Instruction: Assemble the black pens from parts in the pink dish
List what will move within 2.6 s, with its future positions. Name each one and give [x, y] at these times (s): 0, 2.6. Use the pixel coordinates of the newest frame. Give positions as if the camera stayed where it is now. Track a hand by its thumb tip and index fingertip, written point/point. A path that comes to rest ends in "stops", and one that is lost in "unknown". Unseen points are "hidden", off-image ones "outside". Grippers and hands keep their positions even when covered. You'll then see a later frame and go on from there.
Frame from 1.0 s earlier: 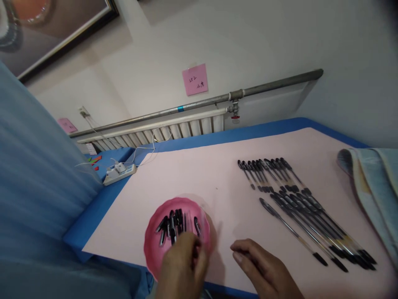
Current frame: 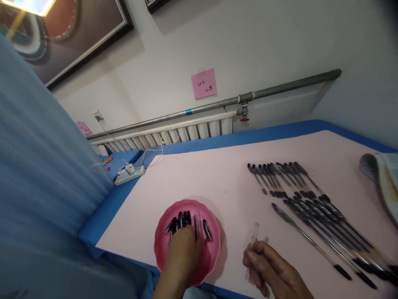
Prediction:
left hand: [198, 232]/[196, 241] [187, 230]/[188, 224]

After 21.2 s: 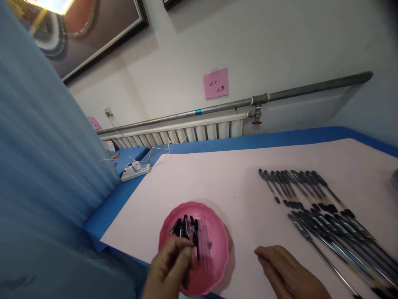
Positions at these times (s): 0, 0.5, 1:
left hand: [195, 248]/[196, 252] [181, 246]/[189, 249] [197, 248]/[200, 257]
right hand: [265, 258]/[254, 254] [250, 258]/[237, 253] [249, 259]/[235, 256]

